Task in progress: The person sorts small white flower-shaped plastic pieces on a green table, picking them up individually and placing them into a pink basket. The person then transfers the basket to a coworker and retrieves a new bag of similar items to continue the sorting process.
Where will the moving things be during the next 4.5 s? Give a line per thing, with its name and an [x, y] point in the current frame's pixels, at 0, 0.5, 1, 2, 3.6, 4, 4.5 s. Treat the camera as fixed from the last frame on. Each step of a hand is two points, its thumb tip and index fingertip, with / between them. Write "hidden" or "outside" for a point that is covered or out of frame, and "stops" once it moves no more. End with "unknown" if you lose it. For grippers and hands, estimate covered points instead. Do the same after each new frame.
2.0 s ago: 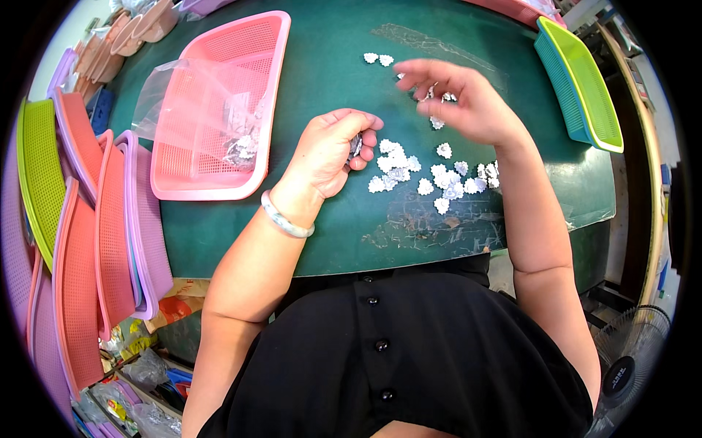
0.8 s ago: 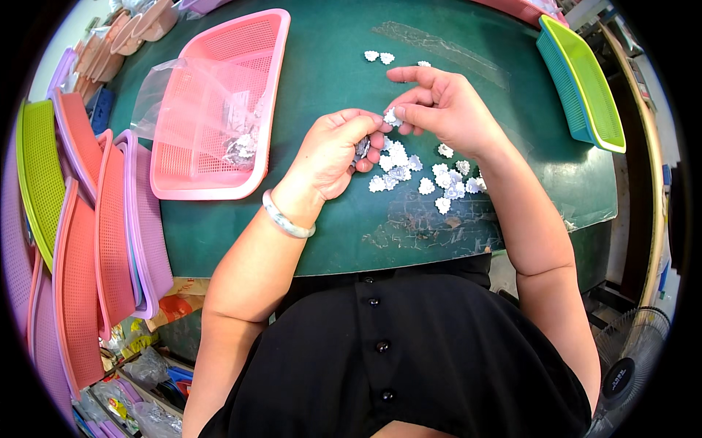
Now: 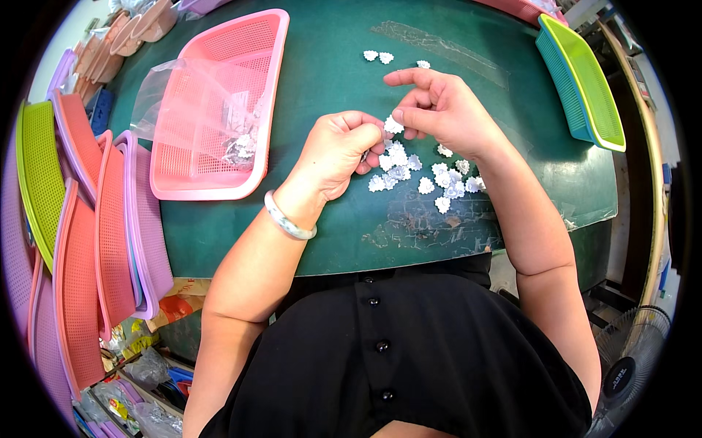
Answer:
handful of white flower pieces: [364, 157] [363, 155] [363, 154] [350, 127] [358, 145] stops
white flower-shaped piece: hidden hidden hidden hidden [394, 93] [379, 109] [382, 111]
left hand: [382, 130]/[386, 135] [381, 130]/[386, 134] [381, 128]/[383, 133] [386, 120]/[382, 121] [374, 116]/[379, 122] [372, 112]/[377, 118] [370, 109]/[386, 124]
right hand: [398, 114]/[388, 87] [399, 113]/[392, 85] [398, 114]/[388, 87] [398, 110]/[386, 89] [405, 92]/[387, 64] [396, 107]/[378, 69] [397, 104]/[387, 68]

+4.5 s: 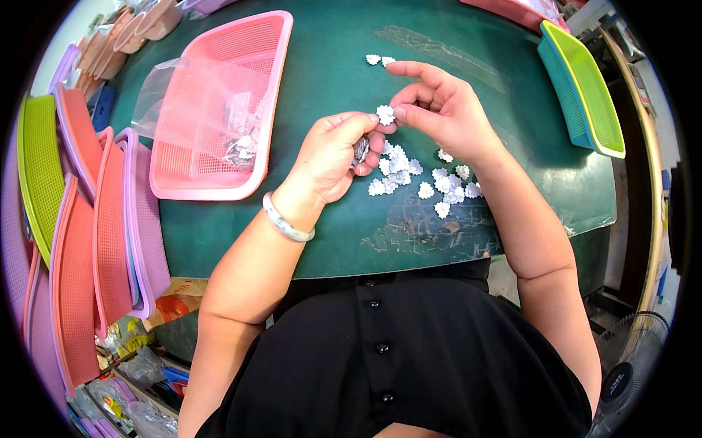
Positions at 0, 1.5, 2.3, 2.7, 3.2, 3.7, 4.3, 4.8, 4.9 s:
clear plastic bag of white pieces: [205, 112] [205, 112] [192, 122] [215, 107] [203, 117] stops
white flower-shaped piece: [373, 59] [373, 59] [373, 59] [373, 59] [373, 59] [373, 75] [373, 95] hidden hidden
white flower-shaped piece: [387, 61] [387, 61] [387, 61] [387, 61] [387, 61] [379, 59] [400, 95] [383, 114] [383, 116]
left hand: [372, 113]/[388, 129] [364, 104]/[387, 110] [148, 68]/[159, 55] [186, 57]/[198, 51] [182, 37]/[190, 29] [372, 65]/[369, 56] [377, 105]/[381, 110] [367, 100]/[381, 105] [366, 100]/[381, 107]
right hand: [399, 109]/[390, 72] [442, 96]/[434, 73] [432, 104]/[417, 75] [434, 106]/[414, 75] [425, 91]/[411, 60] [388, 66]/[374, 41] [411, 99]/[403, 56] [429, 104]/[413, 78] [431, 107]/[413, 82]

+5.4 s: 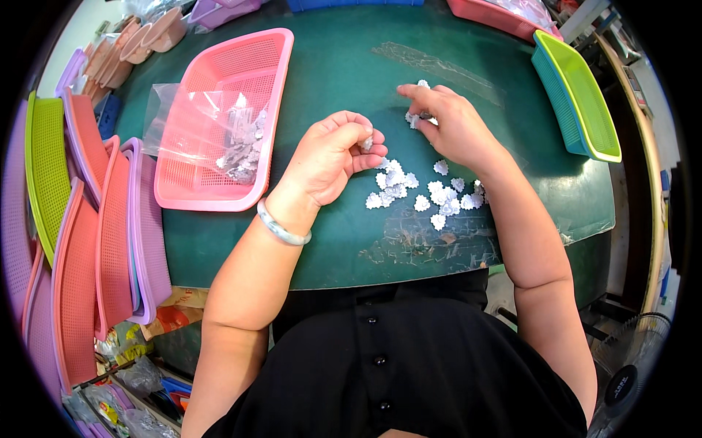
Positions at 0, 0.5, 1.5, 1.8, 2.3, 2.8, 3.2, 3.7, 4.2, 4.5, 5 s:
white flower-shaped piece: [414, 119] [391, 130] [393, 131] [407, 150] hidden hidden hidden hidden hidden hidden hidden
white flower-shaped piece: hidden hidden hidden hidden [365, 133] [388, 134] [390, 137] hidden hidden hidden hidden
white flower-shaped piece: hidden hidden hidden hidden hidden hidden hidden [408, 113] [397, 124] [396, 130] hidden
left hand: [366, 125]/[374, 125] [381, 133]/[388, 138] [381, 127]/[389, 143] [371, 124]/[378, 138] [363, 137]/[358, 127] [374, 125]/[381, 135] [387, 140]/[388, 149] [382, 145]/[380, 152] [390, 137]/[398, 143] [390, 139]/[395, 146] [393, 162]/[379, 173]
right hand: [423, 120]/[402, 91] [407, 129]/[390, 95] [404, 125]/[395, 94] [413, 136]/[397, 111] [410, 124]/[400, 104] [398, 128]/[388, 101] [406, 117]/[395, 98] [419, 115]/[404, 92] [408, 121]/[397, 88] [407, 129]/[396, 96] [445, 141]/[420, 113]

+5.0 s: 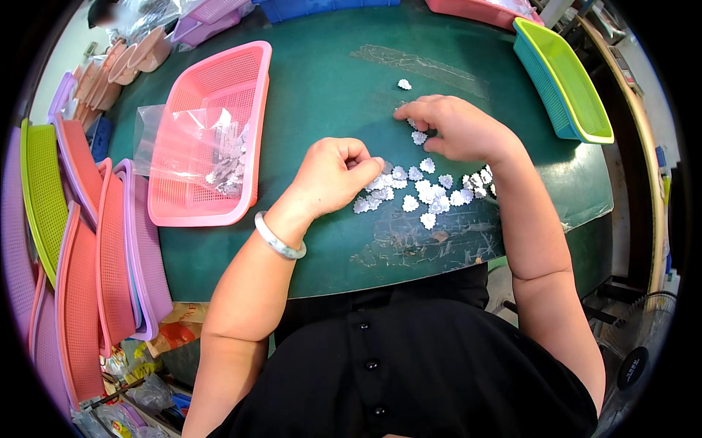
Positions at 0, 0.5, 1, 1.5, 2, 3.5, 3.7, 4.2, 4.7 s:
white flower-shaped piece: [419, 137] [388, 139] [381, 140] [370, 133] [356, 143] [368, 149] [367, 136] hidden hidden
handful of white flower pieces: hidden hidden hidden [353, 158] [345, 172] hidden [356, 156] [359, 169] [355, 172]
left hand: [378, 165]/[365, 177] [378, 147]/[381, 153] [375, 144]/[375, 153] [358, 131]/[370, 133] [346, 140]/[358, 142] [370, 147]/[373, 142] [364, 134]/[367, 129] [369, 139]/[377, 142] [368, 140]/[374, 146]
right hand: [430, 139]/[402, 113] [397, 134]/[381, 107] [393, 136]/[376, 111] [388, 136]/[367, 104] [374, 370]/[313, 391] [421, 127]/[398, 99] [429, 123]/[403, 96] [391, 124]/[378, 91] [386, 132]/[373, 102]

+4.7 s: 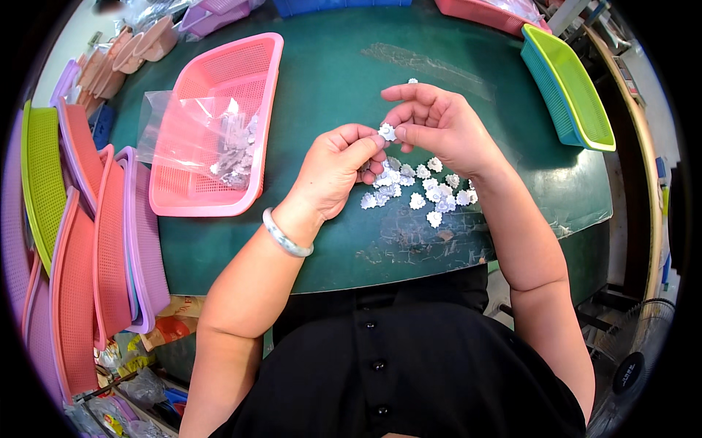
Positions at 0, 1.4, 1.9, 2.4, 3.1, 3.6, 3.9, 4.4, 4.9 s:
white flower-shaped piece: hidden [398, 131] [383, 136] [379, 142] hidden hidden hidden hidden hidden
white flower-shaped piece: hidden hidden hidden [411, 118] [395, 125] [383, 134] [382, 135] [376, 138] [376, 139]
white flower-shaped piece: [412, 81] [412, 81] [412, 81] [412, 81] [412, 81] [412, 81] [412, 81] [411, 89] [408, 110]
left hand: [378, 137]/[383, 143] [377, 137]/[381, 138] [370, 130]/[388, 133] [376, 140]/[388, 131] [370, 131]/[378, 136] [369, 130]/[382, 144] [370, 133]/[386, 142] [360, 127]/[385, 133] [363, 127]/[385, 132]
right hand: [397, 128]/[384, 98] [410, 127]/[399, 102] [401, 136]/[385, 106] [425, 119]/[409, 96] [406, 121]/[397, 97] [397, 132]/[386, 102] [398, 135]/[384, 102] [422, 102]/[407, 78] [417, 104]/[407, 82]

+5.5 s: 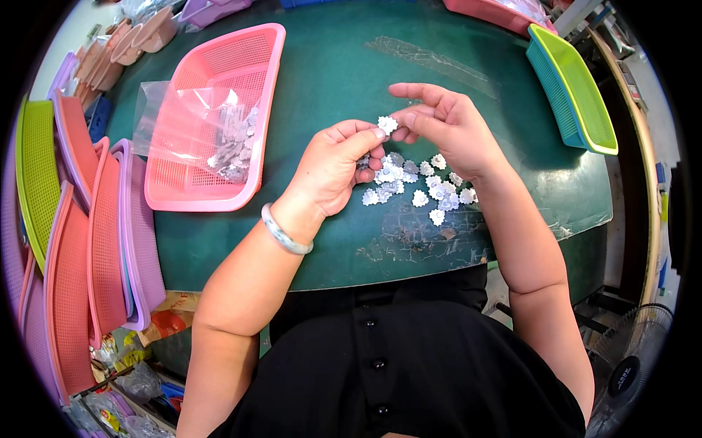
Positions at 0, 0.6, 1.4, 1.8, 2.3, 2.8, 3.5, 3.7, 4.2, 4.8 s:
clear plastic bag of white pieces: [197, 128] [197, 128] [197, 128] [197, 128] [197, 128] [197, 128] [197, 128] [197, 128] [197, 128] [204, 116]
white flower-shaped piece: [387, 125] [391, 130] [375, 143] hidden hidden hidden hidden hidden hidden hidden
white flower-shaped piece: hidden hidden [439, 103] [442, 107] [404, 114] [386, 124] [388, 130] hidden hidden hidden
handful of white flower pieces: [363, 161] [361, 153] hidden hidden [363, 153] [357, 148] [348, 141] hidden hidden hidden
left hand: [379, 129]/[380, 136] [363, 119]/[380, 121] [370, 146]/[367, 127] [368, 129]/[358, 132] [377, 123]/[379, 123] [374, 124]/[379, 130] [381, 129]/[382, 137] [369, 120]/[376, 131] [130, 79]/[136, 74] [186, 65]/[193, 64]
right hand: [403, 120]/[392, 93] [407, 131]/[387, 90] [426, 103]/[409, 81] [456, 102]/[442, 77] [411, 116]/[403, 86] [403, 124]/[390, 98] [396, 138]/[383, 110] [412, 145]/[396, 130] [432, 117]/[419, 100] [479, 213]/[491, 155]

